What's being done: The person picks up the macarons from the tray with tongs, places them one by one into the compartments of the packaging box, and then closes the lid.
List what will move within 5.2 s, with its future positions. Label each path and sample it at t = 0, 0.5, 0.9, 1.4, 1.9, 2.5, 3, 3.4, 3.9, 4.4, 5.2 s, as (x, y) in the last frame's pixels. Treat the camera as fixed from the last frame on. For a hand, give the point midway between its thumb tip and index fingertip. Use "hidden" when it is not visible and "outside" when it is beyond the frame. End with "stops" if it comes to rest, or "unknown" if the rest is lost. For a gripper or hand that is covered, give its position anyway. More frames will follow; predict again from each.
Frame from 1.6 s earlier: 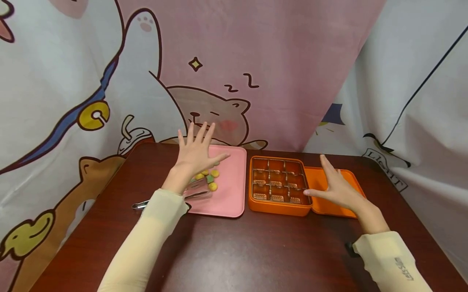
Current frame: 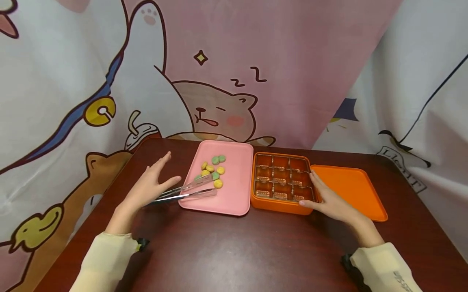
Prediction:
metal tongs: (181, 192) (181, 192) (182, 191) (182, 192) (185, 188) (189, 186) (191, 186) (193, 184) (192, 182) (195, 177) (207, 171)
left hand: (180, 166) (178, 186) (180, 193) (180, 197) (181, 194) (188, 190) (190, 189) (192, 188) (191, 185) (195, 181) (205, 174)

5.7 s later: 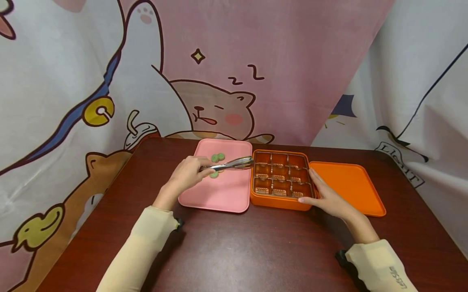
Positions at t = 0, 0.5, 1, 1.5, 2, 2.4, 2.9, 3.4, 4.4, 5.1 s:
metal tongs: (223, 166) (243, 165) (259, 168) (270, 175) (278, 182) (279, 183) (282, 185) (280, 180) (267, 169) (246, 164)
left hand: (220, 171) (239, 168) (254, 170) (266, 176) (273, 182) (276, 184) (278, 185) (275, 181) (263, 172) (242, 168)

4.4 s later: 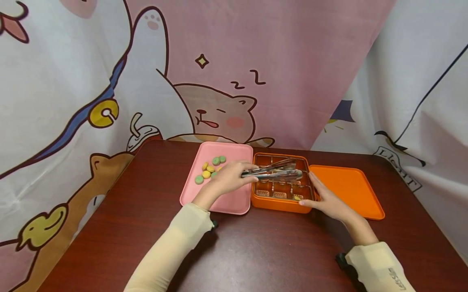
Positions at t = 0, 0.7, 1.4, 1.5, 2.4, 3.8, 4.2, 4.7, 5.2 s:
metal tongs: (268, 171) (248, 166) (225, 166) (223, 167) (202, 171) (178, 183) (179, 183) stops
left hand: (264, 174) (243, 170) (222, 170) (220, 171) (199, 177) (175, 189) stops

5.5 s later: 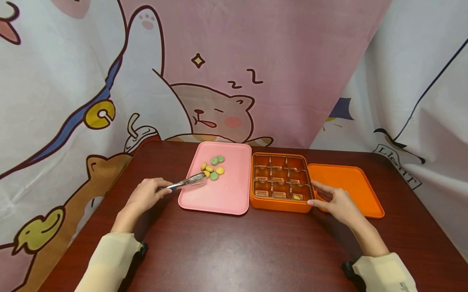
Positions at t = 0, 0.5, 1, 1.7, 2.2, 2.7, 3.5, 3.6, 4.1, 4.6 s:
metal tongs: (180, 183) (185, 182) (192, 180) (206, 175) (219, 172) (233, 169) (253, 169) (255, 169) (265, 170) (274, 171)
left hand: (176, 189) (182, 188) (190, 184) (204, 179) (217, 176) (231, 173) (251, 171) (253, 171) (262, 171) (270, 173)

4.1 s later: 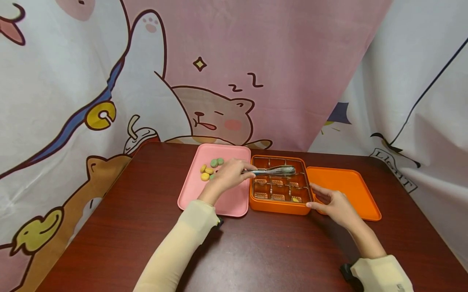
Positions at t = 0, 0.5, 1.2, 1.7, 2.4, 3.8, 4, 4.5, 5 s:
metal tongs: (265, 172) (273, 173) (278, 174) (279, 174) (278, 172) (268, 166) (266, 166) (257, 164) (244, 163)
left hand: (262, 173) (270, 175) (276, 175) (277, 176) (276, 175) (264, 170) (262, 170) (254, 168) (241, 168)

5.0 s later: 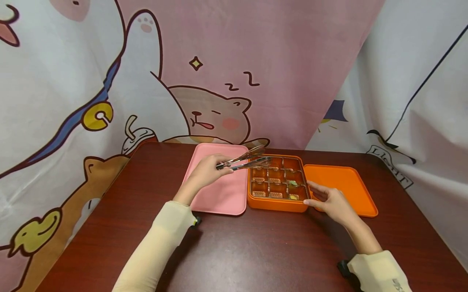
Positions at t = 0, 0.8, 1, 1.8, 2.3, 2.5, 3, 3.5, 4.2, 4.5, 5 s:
metal tongs: (241, 161) (220, 159) (215, 160) (192, 164) (185, 167) (185, 167) (185, 169) (185, 170) (186, 167) (188, 164) (194, 161)
left hand: (239, 166) (218, 165) (212, 165) (188, 170) (183, 173) (182, 174) (182, 175) (182, 177) (182, 173) (184, 170) (190, 166)

